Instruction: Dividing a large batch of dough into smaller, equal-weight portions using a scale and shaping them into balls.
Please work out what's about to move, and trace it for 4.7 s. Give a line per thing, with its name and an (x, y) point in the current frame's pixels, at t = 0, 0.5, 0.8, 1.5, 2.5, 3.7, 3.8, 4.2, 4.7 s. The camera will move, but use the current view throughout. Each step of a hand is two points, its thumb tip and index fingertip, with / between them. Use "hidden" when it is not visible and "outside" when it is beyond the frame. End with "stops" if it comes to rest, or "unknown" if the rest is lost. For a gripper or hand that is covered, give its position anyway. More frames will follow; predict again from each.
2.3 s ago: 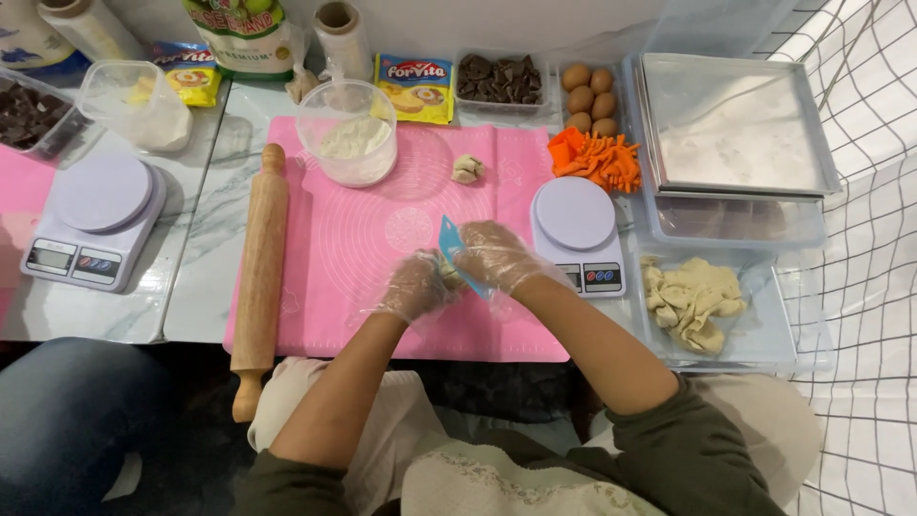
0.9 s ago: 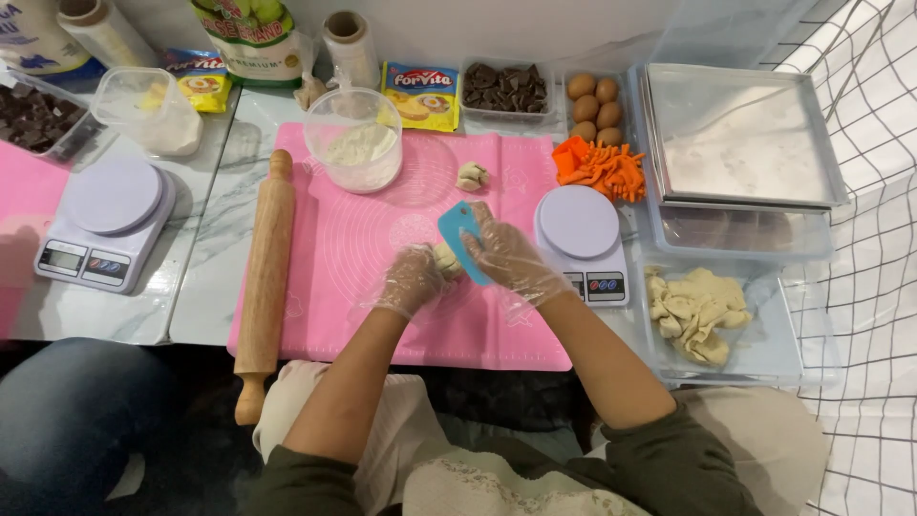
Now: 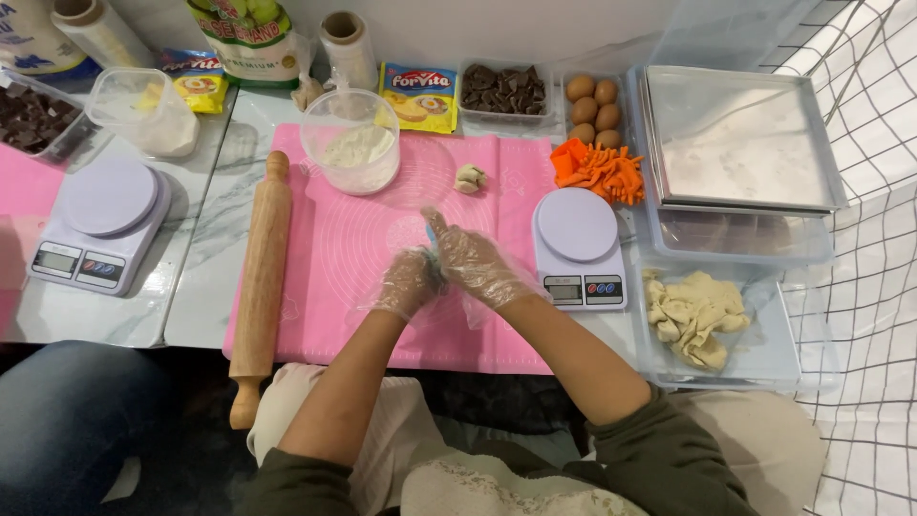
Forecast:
blue plastic dough scraper: (433, 244) (433, 232) (423, 236) hidden hidden (497, 247) (489, 242) (490, 250) (485, 256)
large dough lump: hidden hidden hidden hidden hidden (444, 254) (445, 253) (437, 265) (383, 268)
left hand: (447, 277)/(434, 266) (446, 279)/(430, 264) (446, 287)/(432, 278) (440, 284)/(428, 270) (431, 286)/(423, 272) (449, 263)/(430, 227) (452, 267)/(435, 229) (450, 280)/(439, 256) (463, 285)/(453, 258)
right hand: (444, 249)/(429, 212) (438, 250)/(434, 201) (436, 258)/(428, 222) (423, 248)/(412, 230) (416, 254)/(415, 233) (497, 235)/(525, 213) (485, 238)/(509, 210) (485, 239)/(506, 215) (484, 244)/(493, 219)

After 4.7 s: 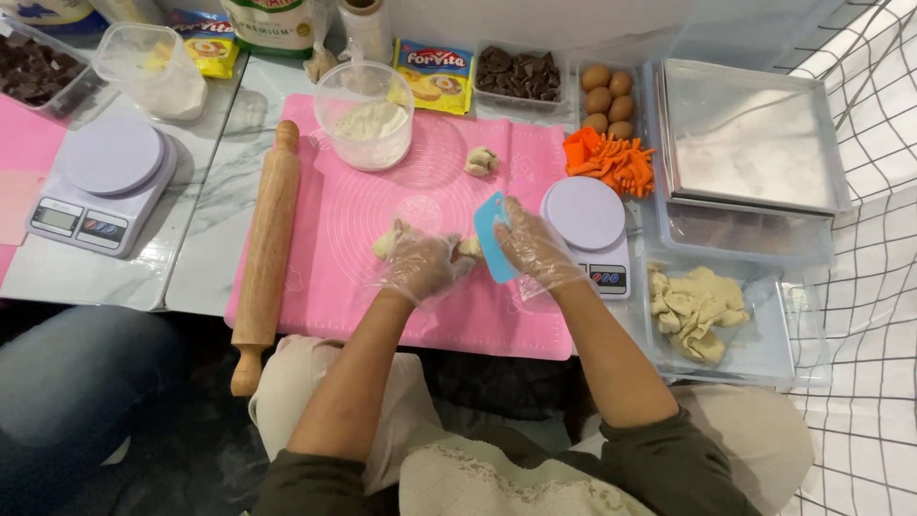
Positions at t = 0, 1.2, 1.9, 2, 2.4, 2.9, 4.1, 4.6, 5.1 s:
blue plastic dough scraper: (493, 238) (460, 227) (496, 240) (523, 242) (501, 300) stops
wedge-shaped dough piece: hidden hidden hidden (463, 252) (447, 231) (497, 250) (605, 191) stops
left hand: (470, 264)/(460, 238) (446, 260)/(435, 254) (466, 269)/(453, 239) (461, 264)/(454, 244) (457, 249)/(447, 224) (513, 270)/(501, 233) (424, 219)/(415, 199) (424, 228)/(416, 207) (414, 227)/(408, 208)
right hand: (493, 224)/(503, 201) (462, 214)/(468, 221) (491, 225)/(506, 213) (521, 239)/(528, 232) (491, 320)/(483, 297) (484, 253)/(488, 232) (660, 167)/(663, 167) (631, 179)/(636, 177) (591, 206)/(602, 182)

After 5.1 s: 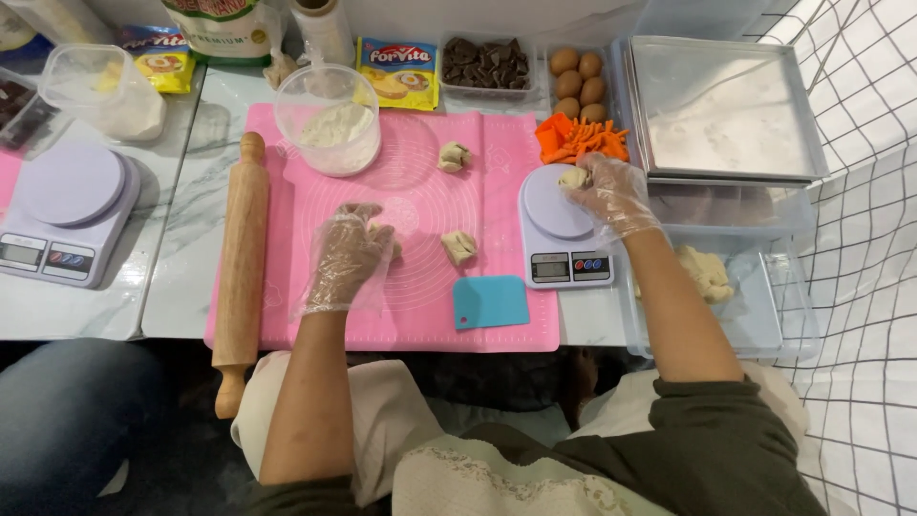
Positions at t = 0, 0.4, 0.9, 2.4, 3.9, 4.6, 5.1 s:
blue plastic dough scraper: (490, 302) (490, 302) (481, 305) (500, 235) (466, 230) (449, 220) (850, 149)
left hand: (389, 232)/(382, 213) (365, 233)/(362, 216) (388, 224)/(388, 210) (461, 262)/(447, 233) (458, 250)/(451, 240) (452, 246)/(447, 242) (446, 242)/(444, 259)
right hand: (568, 195)/(577, 170) (510, 247)/(520, 219) (474, 343)/(468, 291) (505, 230)/(522, 213) (460, 222)/(474, 197) (444, 215)/(453, 218) (852, 164)/(874, 163)

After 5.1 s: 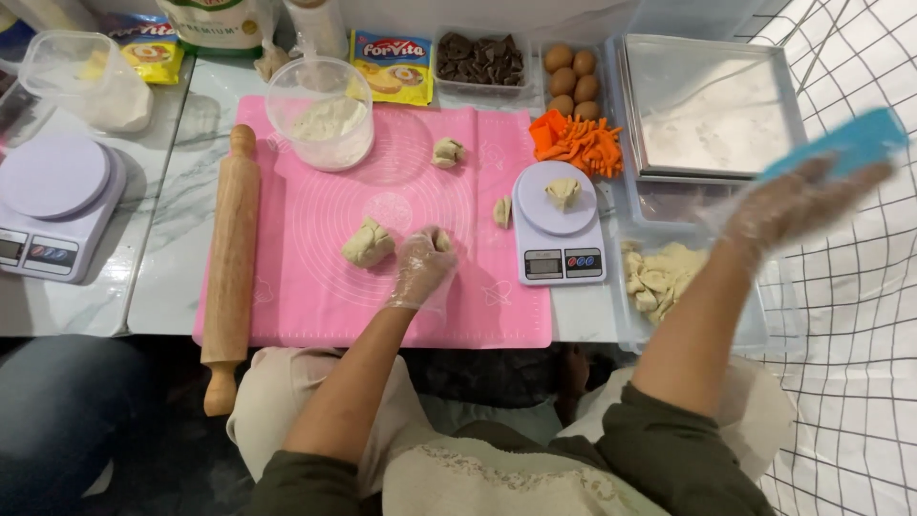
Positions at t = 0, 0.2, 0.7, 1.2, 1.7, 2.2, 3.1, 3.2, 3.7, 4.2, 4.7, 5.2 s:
blue plastic dough scraper: (838, 152) (615, 188) (452, 280) (452, 280) (445, 273) (447, 274) (468, 284) (489, 290) (665, 230) (583, 263) (548, 316) (547, 311)
layered dough piece: (441, 241) (432, 221) (401, 211) (407, 213) (412, 216) (419, 219) (420, 217) stops
small dough slice: (502, 212) (502, 212) (502, 212) (502, 212) (502, 212) (502, 212) (502, 212) (502, 212) (552, 199) (502, 222) (469, 240) (469, 240)
left hand: (439, 240)/(437, 257) (449, 238)/(438, 219) (413, 223)/(402, 196) (412, 228)/(403, 195) (421, 223)/(413, 206) (428, 228)/(420, 209) (428, 237)/(421, 221) (439, 236)/(432, 215) (547, 209)/(550, 183) (502, 226)/(498, 227) (534, 260)/(529, 251) (531, 271)/(537, 262)
right hand: (840, 166)/(861, 167) (682, 206)/(720, 198) (480, 239)/(476, 219) (498, 219)/(488, 215) (461, 286)/(461, 257) (444, 301)/(450, 263) (493, 288)/(483, 282) (517, 291)/(508, 284) (660, 238)/(673, 229) (589, 269)/(639, 186) (542, 298)/(520, 222) (522, 273)/(500, 235)

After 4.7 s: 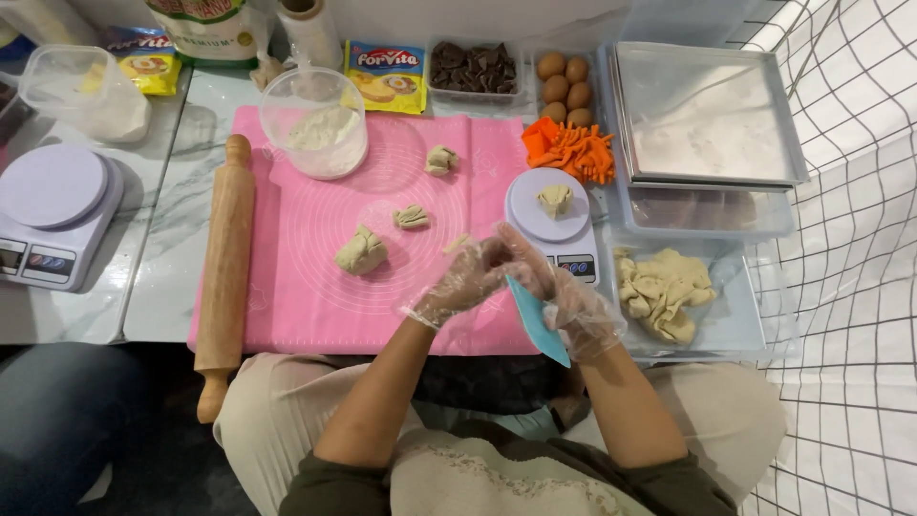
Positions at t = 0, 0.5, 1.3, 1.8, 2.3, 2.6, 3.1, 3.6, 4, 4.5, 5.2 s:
blue plastic dough scraper: (536, 321) (535, 315) (476, 247) (481, 254) (470, 246) (470, 247) (469, 247) (469, 247) (472, 284) stops
small dough slice: (457, 245) (457, 245) (458, 249) (460, 248) (456, 246) (454, 247) (453, 248) (451, 248) (439, 246) (452, 238) (534, 205)
left hand: (522, 265)/(518, 255) (519, 276)/(525, 266) (462, 260)/(452, 242) (461, 255)/(453, 255) (459, 259)/(450, 256) (448, 261)/(444, 258) (441, 257)/(441, 256) (450, 256)/(443, 253) (431, 254)/(424, 247) (446, 245)/(446, 240) (447, 245)/(448, 240)
right hand: (530, 302)/(508, 227) (510, 278)/(489, 240) (483, 259)/(482, 227) (474, 254)/(491, 240) (464, 228)/(488, 187) (446, 228)/(456, 193) (436, 224)/(436, 226) (455, 224)/(480, 186) (460, 270)/(488, 228) (440, 241)/(441, 229) (535, 210)/(541, 206)

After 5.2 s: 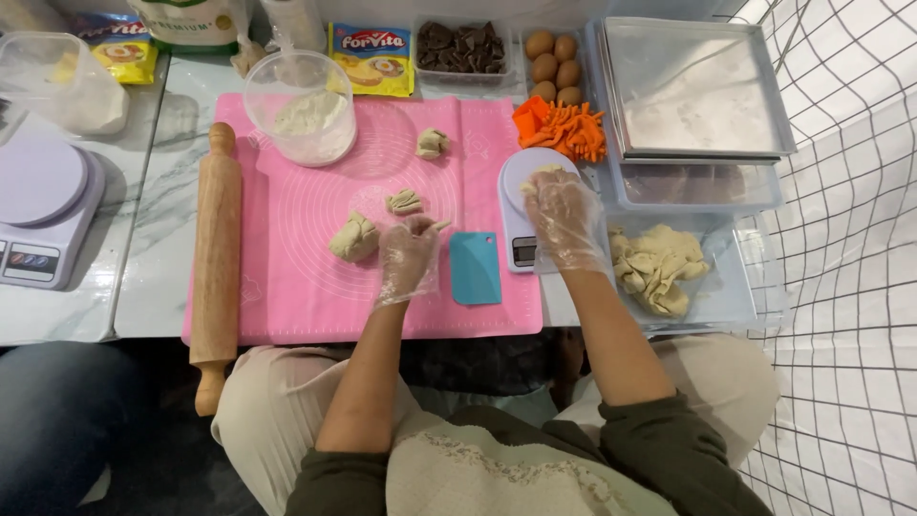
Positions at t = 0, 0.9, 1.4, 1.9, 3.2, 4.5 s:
left hand: (442, 231)/(442, 226) (424, 244)/(417, 237) (422, 236)/(414, 242) (422, 230)/(422, 231) (420, 217)/(423, 208) (424, 223)/(418, 210)
right hand: (529, 194)/(534, 189) (611, 207)/(616, 197) (559, 196)/(563, 187) (523, 199)/(524, 197) (540, 178)/(537, 178) (521, 189)/(555, 161)

